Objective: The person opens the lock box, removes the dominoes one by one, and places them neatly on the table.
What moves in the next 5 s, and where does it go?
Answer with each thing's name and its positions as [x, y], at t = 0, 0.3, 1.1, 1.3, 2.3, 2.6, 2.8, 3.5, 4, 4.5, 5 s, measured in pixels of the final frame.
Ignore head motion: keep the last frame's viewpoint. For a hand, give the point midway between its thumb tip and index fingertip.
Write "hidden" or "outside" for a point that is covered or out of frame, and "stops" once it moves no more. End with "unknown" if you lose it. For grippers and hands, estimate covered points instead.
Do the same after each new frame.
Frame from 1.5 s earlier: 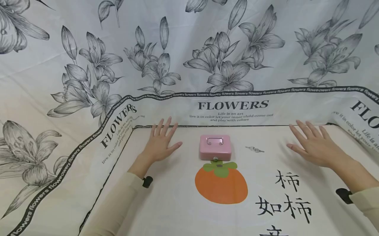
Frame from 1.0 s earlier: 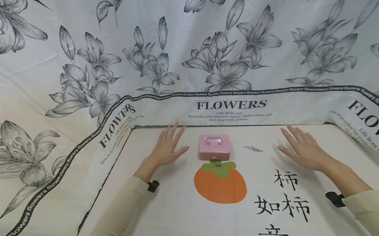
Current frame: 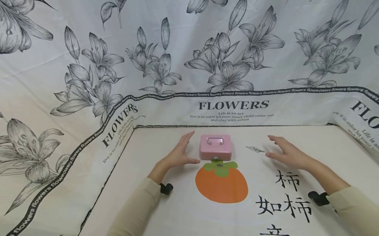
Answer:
small silver keys on a ring: [255, 149] [255, 149] [255, 149] [253, 148] [251, 148] [251, 147] [251, 147] [252, 145] [254, 145] [253, 146] [247, 151]
left hand: [204, 146] [206, 147] [210, 147] [211, 147] stops
right hand: [271, 144] [267, 145] [258, 147] [258, 148] [258, 148] [258, 148] [258, 148] [257, 148] [259, 147] [258, 149] [253, 154]

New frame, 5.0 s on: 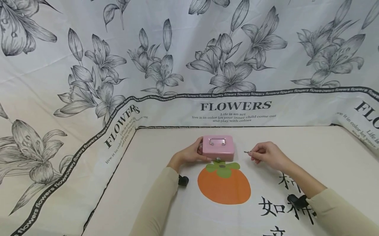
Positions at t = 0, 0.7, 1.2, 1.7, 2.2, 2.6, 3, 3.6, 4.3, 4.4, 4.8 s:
small silver keys on a ring: [249, 153] [244, 158] [240, 160] [237, 162] [236, 162] [232, 162] [225, 161] [222, 159] [219, 159] stops
right hand: [255, 155] [251, 159] [247, 164] [244, 164] [240, 163] [237, 164] [231, 162] [228, 161] [224, 165] stops

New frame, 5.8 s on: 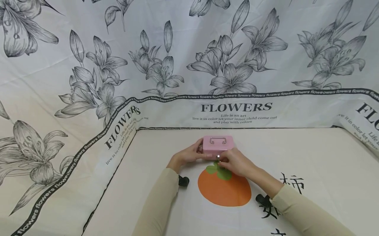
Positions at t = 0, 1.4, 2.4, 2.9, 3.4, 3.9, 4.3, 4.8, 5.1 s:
right hand: [224, 164] [224, 163] [226, 163] [230, 159] [236, 159] [238, 152] [236, 146] [234, 147] [234, 147]

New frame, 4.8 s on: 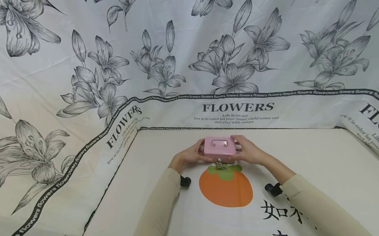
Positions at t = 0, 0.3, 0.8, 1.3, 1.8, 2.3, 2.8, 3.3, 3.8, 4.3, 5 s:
right hand: [235, 147] [235, 148] [236, 148] [236, 148] [236, 147] [235, 145] [235, 141] [234, 136] [234, 131] [236, 129] [237, 128]

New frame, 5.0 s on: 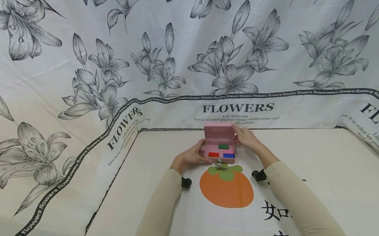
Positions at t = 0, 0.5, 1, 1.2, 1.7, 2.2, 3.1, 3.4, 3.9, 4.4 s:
right hand: [237, 129] [238, 126] [240, 130] [240, 134] [236, 140] [226, 147] [219, 150] [218, 151] stops

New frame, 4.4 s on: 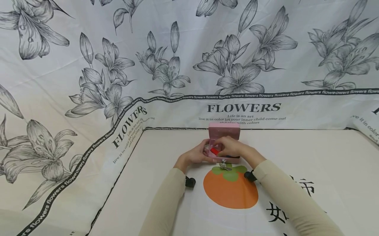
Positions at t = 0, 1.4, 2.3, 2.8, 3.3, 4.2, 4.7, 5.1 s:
red domino: [214, 151] [214, 147] [224, 142] [230, 141] [237, 143] [251, 148] stops
right hand: [220, 151] [219, 148] [229, 143] [235, 142] [241, 144] [255, 151] stops

